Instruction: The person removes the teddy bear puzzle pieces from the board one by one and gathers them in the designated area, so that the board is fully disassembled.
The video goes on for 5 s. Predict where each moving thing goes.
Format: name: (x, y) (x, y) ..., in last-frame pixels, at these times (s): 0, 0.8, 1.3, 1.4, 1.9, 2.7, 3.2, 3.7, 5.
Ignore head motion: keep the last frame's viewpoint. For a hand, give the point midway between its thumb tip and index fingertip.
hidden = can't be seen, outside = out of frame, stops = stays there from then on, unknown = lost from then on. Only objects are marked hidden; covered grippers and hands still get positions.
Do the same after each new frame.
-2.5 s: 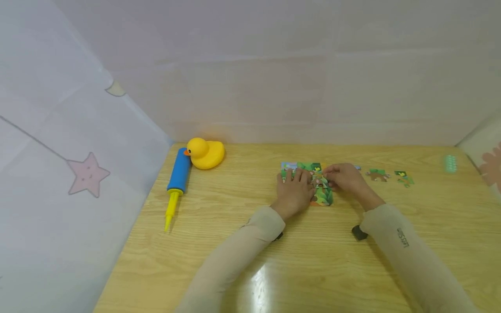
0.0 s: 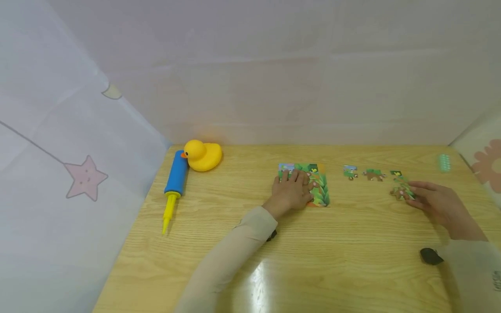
right hand: (402, 185) (418, 184) unknown

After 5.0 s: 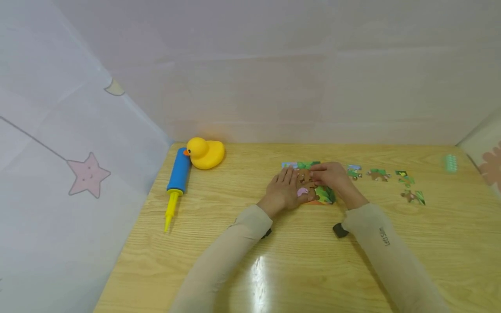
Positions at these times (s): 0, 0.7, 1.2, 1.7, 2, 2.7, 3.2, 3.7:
brown puzzle piece with bear face: (306, 178) (306, 178) (306, 178) (306, 178) (306, 178) (308, 179) (310, 178) (335, 176)
right hand: (304, 171) (303, 172) (303, 171) (304, 171) (305, 172) (306, 170) (310, 168) (330, 165)

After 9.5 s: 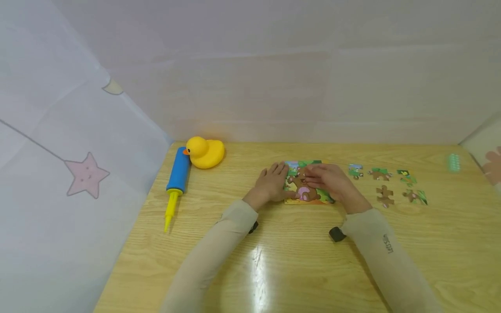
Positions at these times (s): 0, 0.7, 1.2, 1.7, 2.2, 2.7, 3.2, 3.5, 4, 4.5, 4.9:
brown and yellow puzzle piece with bear arm: (294, 180) (294, 181) (294, 182) (300, 179) (324, 179) (354, 185) (359, 191) (359, 192) (358, 191) (358, 191) hidden
right hand: (301, 168) (294, 174) (292, 173) (304, 171) (328, 172) (355, 181) (360, 183) (365, 180) (367, 182) (360, 175) (340, 175)

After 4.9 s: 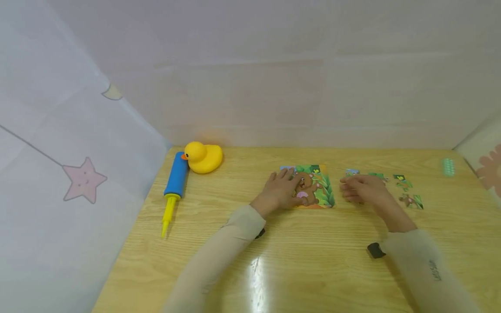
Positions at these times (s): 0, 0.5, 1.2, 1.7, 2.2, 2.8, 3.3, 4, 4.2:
right hand: (337, 179) (318, 180) (310, 181) (309, 180) (310, 180) (319, 186) (315, 183) (318, 187) (317, 189)

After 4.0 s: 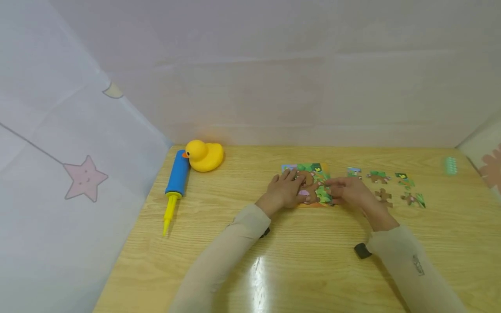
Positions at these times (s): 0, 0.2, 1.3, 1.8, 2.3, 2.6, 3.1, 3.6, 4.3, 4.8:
green leafy corner puzzle piece: (325, 196) (325, 195) (360, 195) (390, 205) (409, 215) (420, 221) stops
right hand: (320, 186) (318, 187) (354, 190) (385, 200) unknown

